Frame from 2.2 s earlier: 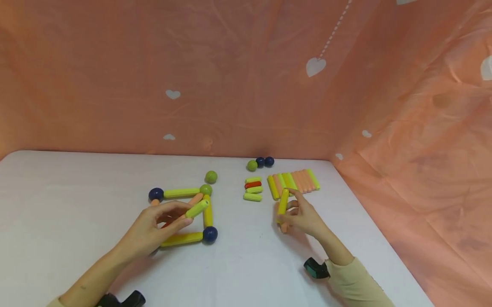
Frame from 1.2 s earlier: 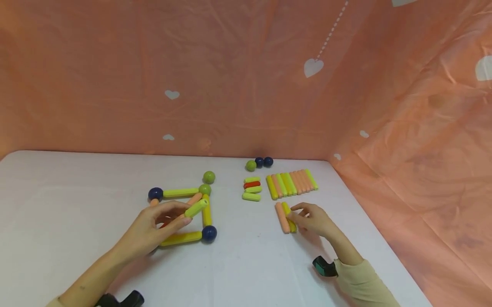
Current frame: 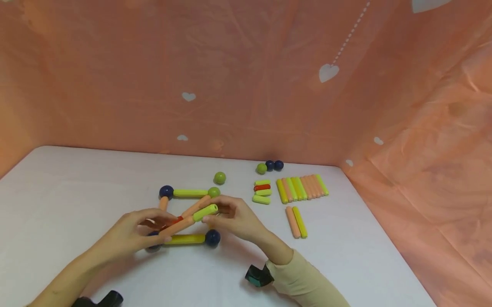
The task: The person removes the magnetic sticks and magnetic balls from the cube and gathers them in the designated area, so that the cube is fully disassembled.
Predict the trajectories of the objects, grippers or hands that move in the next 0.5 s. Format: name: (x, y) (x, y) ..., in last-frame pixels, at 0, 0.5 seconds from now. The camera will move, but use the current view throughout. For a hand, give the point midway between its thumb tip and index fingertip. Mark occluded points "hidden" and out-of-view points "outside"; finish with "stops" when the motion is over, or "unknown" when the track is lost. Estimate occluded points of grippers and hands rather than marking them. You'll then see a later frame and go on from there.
short lime magnetic stick: (205, 212) (214, 207)
right hand: (200, 213) (207, 205)

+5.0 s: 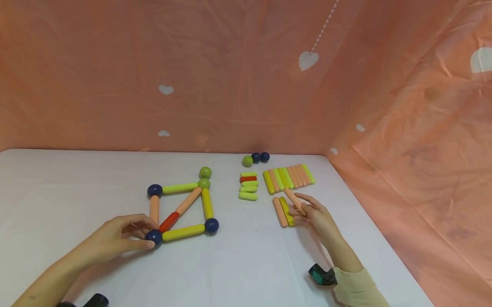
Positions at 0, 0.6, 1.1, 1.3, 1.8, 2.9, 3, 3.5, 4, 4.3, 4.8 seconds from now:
long peach magnetic stick: (294, 201) (292, 212) stops
dark blue magnetic ball: (211, 225) (211, 225) (211, 225) (211, 225) (213, 224) (215, 222) (215, 222) (216, 203) (223, 165) (220, 161) (220, 162)
long yellow magnetic stick: (184, 232) (184, 232) (184, 232) (184, 232) (184, 232) (179, 232) (179, 231) (173, 231) stops
short red magnetic stick: (169, 222) (169, 222) (169, 222) (169, 222) (169, 222) (165, 217) (165, 217) (161, 213) (157, 211) stops
dark blue magnetic ball: (154, 238) (155, 240) (155, 243) (155, 243) (158, 236) (150, 233) (150, 233) (145, 232) stops
left hand: (153, 239) (154, 240) (156, 227) (163, 231) (176, 239) (169, 236) (169, 236) (164, 235) stops
right hand: (294, 199) (292, 210) (268, 199) (247, 203) (212, 222) (202, 222) (201, 221) (209, 203) (218, 164) (216, 161) (215, 161)

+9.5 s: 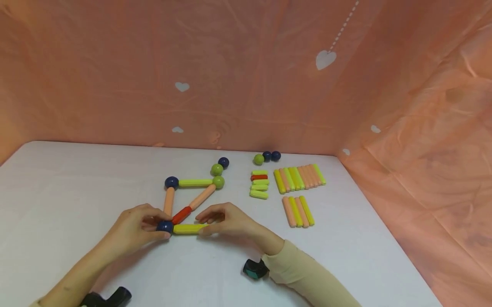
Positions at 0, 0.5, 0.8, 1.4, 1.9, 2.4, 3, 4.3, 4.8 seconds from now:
long yellow magnetic stick: (191, 229) (195, 226) (210, 218) (252, 199) (291, 198) (311, 202) (314, 211) stops
short red magnetic stick: (181, 215) (181, 215) (181, 215) (181, 215) (181, 215) (181, 215) (181, 215) (200, 225) (212, 228)
dark blue magnetic ball: (165, 228) (166, 229) (166, 228) (168, 229) (169, 229) (171, 232) (172, 232) (195, 243) (216, 247)
magnetic stick and ball frame: (171, 183) (171, 184) (171, 184) (171, 184) (171, 184) (171, 185) (170, 186) (173, 200) (172, 216)
left hand: (169, 230) (169, 230) (169, 230) (169, 231) (170, 232) (172, 233) (172, 235) (175, 201) (174, 217)
right hand: (196, 226) (192, 226) (206, 217) (250, 202) (287, 193) (307, 193) (309, 204) (234, 211) (219, 216)

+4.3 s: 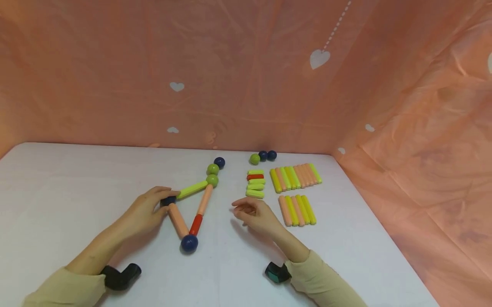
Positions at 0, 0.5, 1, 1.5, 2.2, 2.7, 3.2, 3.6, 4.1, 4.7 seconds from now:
short red magnetic stick: (196, 225) (208, 228) (211, 223) (213, 216) (217, 207) (219, 206) (221, 210) (226, 199) (252, 199) (254, 199)
long peach magnetic stick: (205, 200) (204, 203) (201, 204) (199, 201) (194, 198) stops
dark blue magnetic ball: (189, 243) (211, 246) (221, 243) (230, 228) stops
magnetic stick and ball frame: (168, 200) (167, 217) (170, 226) (173, 229) stops
left hand: (170, 202) (169, 218) (171, 229) (174, 231) (178, 232) stops
right hand: (230, 211) (215, 216) (206, 226) (207, 219) (210, 207) (215, 208) (217, 216) (223, 203) (252, 199) (227, 193)

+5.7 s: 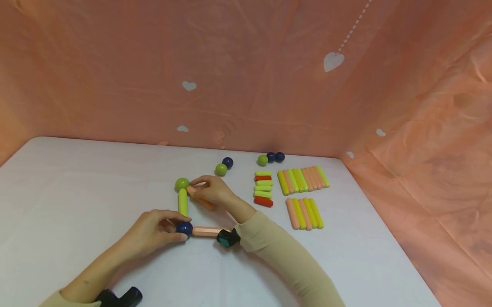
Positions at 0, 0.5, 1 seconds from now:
long peach magnetic stick: (201, 199) (208, 193) (224, 196)
right hand: (188, 190) (195, 189) (209, 186)

